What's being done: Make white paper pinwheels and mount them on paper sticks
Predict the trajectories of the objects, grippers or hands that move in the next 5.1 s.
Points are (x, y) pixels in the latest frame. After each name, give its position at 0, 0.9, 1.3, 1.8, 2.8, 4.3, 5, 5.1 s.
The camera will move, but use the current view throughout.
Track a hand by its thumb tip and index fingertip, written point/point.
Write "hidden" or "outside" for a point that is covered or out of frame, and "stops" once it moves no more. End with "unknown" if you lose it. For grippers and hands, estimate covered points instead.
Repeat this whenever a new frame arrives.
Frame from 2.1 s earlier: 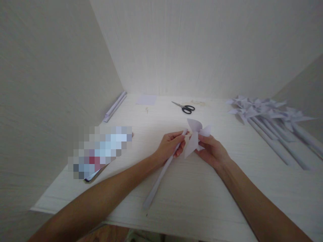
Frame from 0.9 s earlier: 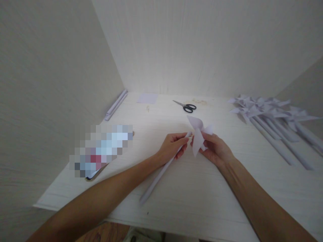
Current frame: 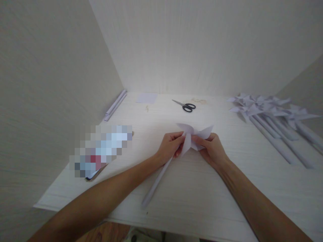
white paper pinwheel head: (192, 136) (189, 136) (192, 136) (191, 135) (165, 115) (165, 108) (161, 108) (161, 110)
rolled white paper stick: (163, 172) (162, 177) (164, 173) (163, 174) (178, 155) (182, 141) stops
left hand: (188, 135)/(191, 142) (188, 138)/(188, 149) (190, 135)/(193, 141) (191, 137)/(194, 145) (171, 123)/(172, 123) (179, 127)/(178, 121) (179, 129)/(176, 131) (176, 127)/(175, 130)
right hand: (191, 138)/(192, 136) (191, 137)/(191, 135) (194, 136)/(191, 135) (192, 136)/(192, 136) (171, 154)/(183, 155) (179, 141)/(182, 148) (180, 142)/(183, 142) (181, 142)/(183, 143)

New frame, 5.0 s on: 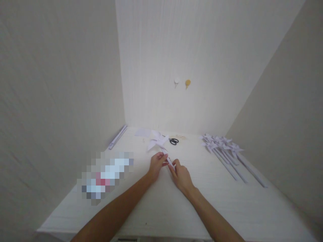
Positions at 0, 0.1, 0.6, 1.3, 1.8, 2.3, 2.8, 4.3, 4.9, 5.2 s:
white paper pinwheel head: (158, 142) (158, 143) (213, 126) (251, 160) (248, 161) (252, 163) (250, 164) (246, 160) stops
rolled white paper stick: (171, 164) (171, 165) (227, 156) (266, 184) (264, 183) (267, 184) (263, 182) hidden (259, 178) (259, 178)
left hand: (169, 155)/(167, 157) (168, 154)/(166, 156) (169, 156)/(168, 155) (169, 157)/(169, 156) (170, 157)/(169, 157) (169, 157)/(169, 157) (171, 157)/(169, 158) (159, 143)/(156, 144) (152, 135)/(149, 134) (150, 135)/(148, 134)
right hand: (170, 165)/(172, 166) (171, 166)/(172, 167) (227, 153)/(229, 156) (268, 186)/(271, 192) (268, 187)/(271, 193) (265, 185)/(271, 192) (258, 172)/(262, 178) (179, 169)/(178, 171) (177, 171)/(174, 172) (176, 171)/(174, 173)

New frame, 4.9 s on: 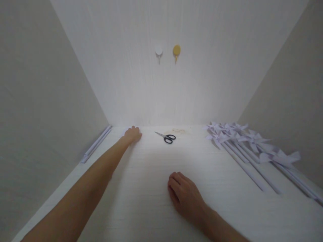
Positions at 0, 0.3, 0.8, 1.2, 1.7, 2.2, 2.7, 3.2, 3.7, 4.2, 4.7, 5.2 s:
square sheet of white paper: (130, 131) (131, 131) (132, 131) (134, 130) (135, 130) (135, 132) (136, 120) (160, 126) (157, 163) (150, 181) (156, 176) (172, 176)
left hand: (141, 134)/(138, 132) (138, 134)/(137, 132) (138, 135)/(136, 133) (139, 135)/(135, 134) (137, 134)/(135, 134) (135, 134)/(135, 133) (132, 117)/(131, 117) (151, 135)/(140, 138) (151, 170)/(148, 170) (149, 173)/(151, 173) (145, 169)/(145, 173) (162, 200)/(161, 193)
right hand: (171, 186)/(168, 189) (170, 187)/(168, 191) (171, 187)/(168, 190) (170, 187)/(167, 190) (171, 188)/(168, 190) (171, 187)/(168, 190) (171, 186)/(168, 188) (173, 181)/(171, 180) (173, 184)/(167, 174) (164, 190)/(163, 191) (174, 173)/(176, 170) (182, 163)/(186, 159)

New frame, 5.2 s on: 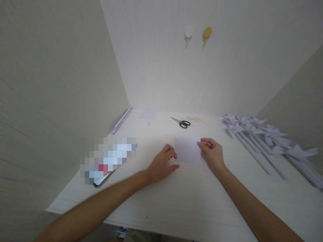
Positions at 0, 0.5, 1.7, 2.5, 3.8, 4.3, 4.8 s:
square sheet of white paper: (188, 150) (187, 153) (180, 154) stops
left hand: (178, 165)/(178, 161) (173, 174)/(181, 164) (171, 177)/(180, 166) (170, 175)/(178, 166) stops
right hand: (197, 142)/(200, 140) (196, 144)/(194, 144) (185, 164)/(179, 163) (187, 173)/(179, 159) (186, 177)/(179, 162) stops

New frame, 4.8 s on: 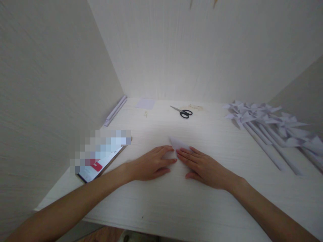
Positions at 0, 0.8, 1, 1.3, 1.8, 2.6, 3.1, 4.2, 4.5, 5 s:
right hand: (186, 176)/(177, 157) (185, 176)/(177, 156) (185, 176)/(177, 157) (185, 176)/(177, 157) (185, 176)/(177, 157) (185, 176)/(176, 157) (185, 176)/(177, 157) (185, 170)/(178, 153) (182, 169)/(177, 149) (172, 159)/(169, 139)

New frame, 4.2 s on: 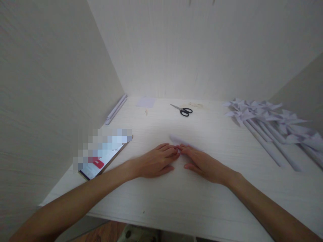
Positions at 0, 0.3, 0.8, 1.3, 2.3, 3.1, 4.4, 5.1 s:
right hand: (185, 166)/(178, 151) (182, 166)/(177, 146) (173, 156)/(170, 137) (172, 156)/(168, 136) (199, 166)/(190, 143) (198, 170)/(193, 147) (195, 160)/(192, 145) (186, 146)/(188, 140)

